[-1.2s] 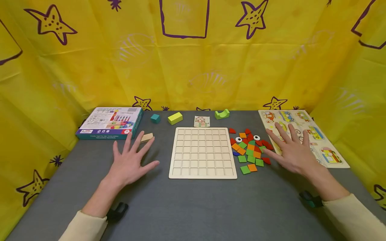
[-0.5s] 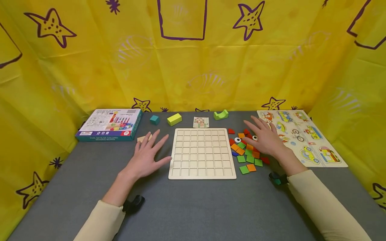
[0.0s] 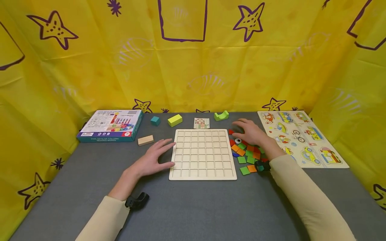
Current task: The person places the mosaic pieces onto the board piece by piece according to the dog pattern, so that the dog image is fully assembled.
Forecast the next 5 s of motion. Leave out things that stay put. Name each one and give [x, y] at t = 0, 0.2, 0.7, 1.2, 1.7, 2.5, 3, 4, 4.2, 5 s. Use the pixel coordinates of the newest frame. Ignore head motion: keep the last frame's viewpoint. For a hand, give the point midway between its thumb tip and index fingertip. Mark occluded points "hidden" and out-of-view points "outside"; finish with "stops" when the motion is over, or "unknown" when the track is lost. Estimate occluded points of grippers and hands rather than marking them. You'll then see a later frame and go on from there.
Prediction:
red quarter-circle mosaic tile: [231, 132] [231, 132] [230, 132] [230, 127] [217, 127] [192, 131] [188, 133] stops
right hand: [232, 129] [231, 131] [228, 132] [227, 129] [215, 127] [189, 129] [184, 131] [183, 132] [186, 129] [221, 129]

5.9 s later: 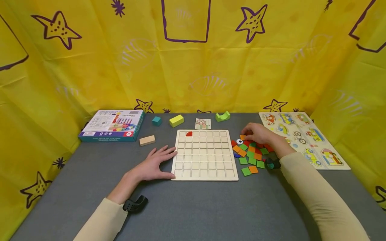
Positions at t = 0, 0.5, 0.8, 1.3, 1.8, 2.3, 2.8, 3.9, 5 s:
orange square mosaic tile: [243, 137] [243, 136] [232, 129] [206, 130] [195, 133] stops
right hand: [242, 137] [240, 135] [229, 128] [204, 129] [192, 132] [193, 132] [215, 126] [247, 133] [249, 135]

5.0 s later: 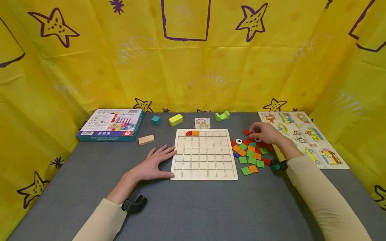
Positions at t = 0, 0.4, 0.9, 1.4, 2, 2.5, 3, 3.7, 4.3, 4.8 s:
red quarter-circle mosaic tile: [250, 137] [241, 131] [221, 128] [204, 132] stops
red quarter-circle mosaic tile: [246, 133] [246, 133] [246, 133] [246, 133] [246, 133] [246, 133] [246, 132] [246, 132] [247, 133] [233, 131]
right hand: [248, 135] [238, 130] [219, 127] [202, 130] [198, 134] [206, 130] [227, 126] [244, 131] [245, 132] [231, 128]

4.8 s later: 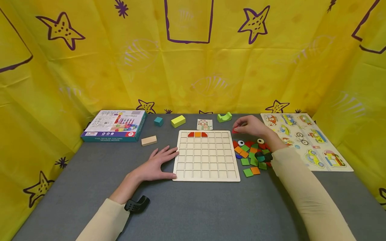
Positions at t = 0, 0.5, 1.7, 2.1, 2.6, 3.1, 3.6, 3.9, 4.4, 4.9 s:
red quarter-circle mosaic tile: [235, 132] [210, 134] [184, 139] stops
right hand: [233, 129] [207, 132] [181, 138] [180, 139] [180, 139] [187, 134] [211, 133] [222, 136] [232, 141] [236, 147]

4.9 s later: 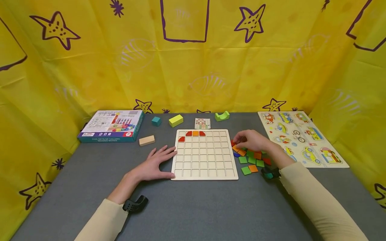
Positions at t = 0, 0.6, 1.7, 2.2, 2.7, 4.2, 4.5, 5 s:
green square mosaic tile: [243, 146] [242, 146] [231, 143] [207, 142] [191, 143] [181, 145] stops
right hand: [234, 146] [241, 148] [229, 142] [205, 141] [188, 142] [192, 141] [211, 141] [232, 144]

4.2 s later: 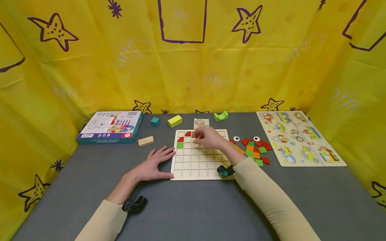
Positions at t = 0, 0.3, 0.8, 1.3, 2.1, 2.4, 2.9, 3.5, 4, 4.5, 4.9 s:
red quarter-circle mosaic tile: [245, 142] hidden hidden hidden [244, 141] [245, 142] [244, 143] [221, 147] [195, 146] [182, 150] [179, 151]
right hand: [191, 141] [210, 141] [230, 144] [240, 145] [243, 141] [243, 142] [241, 142] [220, 145] [193, 145] [180, 149] [177, 150]

